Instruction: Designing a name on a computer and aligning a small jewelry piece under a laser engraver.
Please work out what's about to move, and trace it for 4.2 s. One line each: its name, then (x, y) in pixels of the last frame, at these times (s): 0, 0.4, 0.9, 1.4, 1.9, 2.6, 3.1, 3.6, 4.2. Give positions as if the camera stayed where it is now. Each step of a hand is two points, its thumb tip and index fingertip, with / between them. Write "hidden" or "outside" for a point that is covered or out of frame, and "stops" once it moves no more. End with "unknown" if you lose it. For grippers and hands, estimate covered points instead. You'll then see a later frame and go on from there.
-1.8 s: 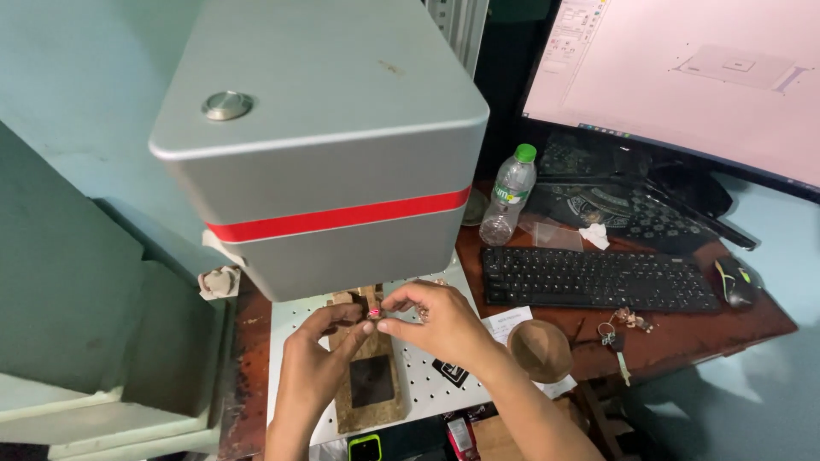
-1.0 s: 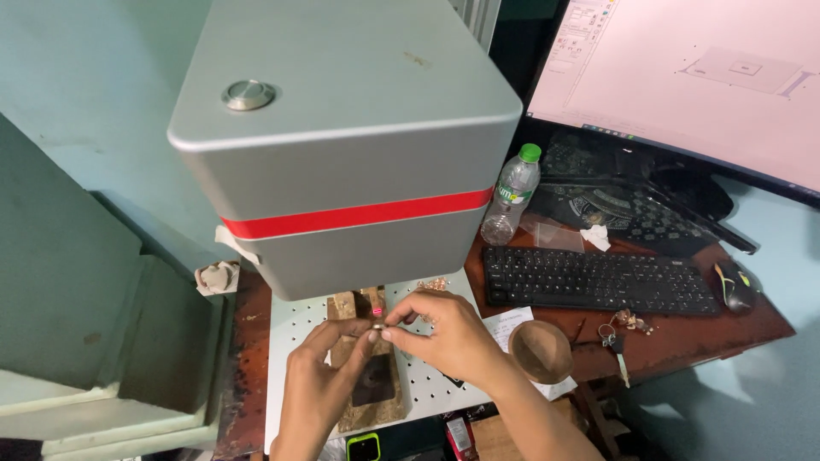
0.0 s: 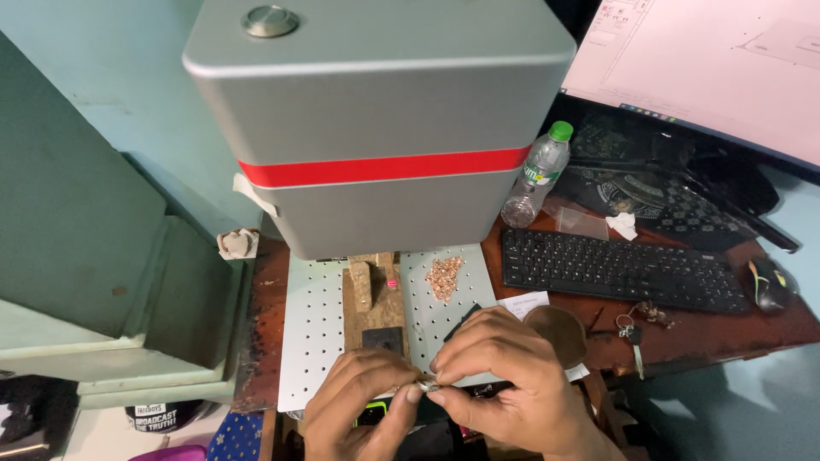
small silver ring: (427, 383) (427, 387) (426, 394) (430, 398) (424, 386) (424, 384) (385, 375) (307, 378) hidden
left hand: (419, 382)/(419, 376) (419, 382)/(421, 376) (420, 385)/(425, 379) (427, 388)/(432, 390) (418, 380)/(424, 374) (412, 380)/(413, 364) (384, 387)/(393, 367) (303, 393)/(303, 380) (288, 374)/(280, 354)
right hand: (430, 391)/(437, 378) (428, 398)/(437, 382) (425, 404)/(435, 391) (423, 418)/(434, 400) (423, 403)/(431, 388) (415, 402)/(428, 392) (391, 390)/(389, 377) (381, 403)/(375, 385) (463, 378)/(460, 358)

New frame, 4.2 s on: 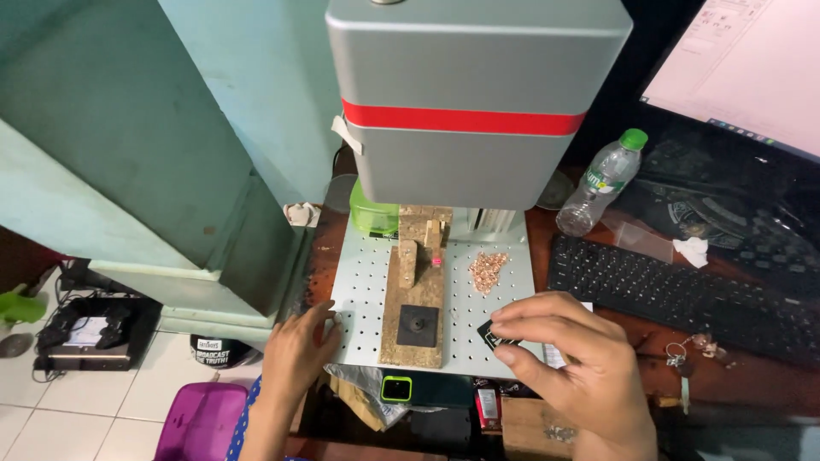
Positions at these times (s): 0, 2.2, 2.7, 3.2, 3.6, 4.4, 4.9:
right hand: (497, 350)/(497, 332) (668, 284)/(663, 268) (757, 297)/(767, 280) outside outside outside outside

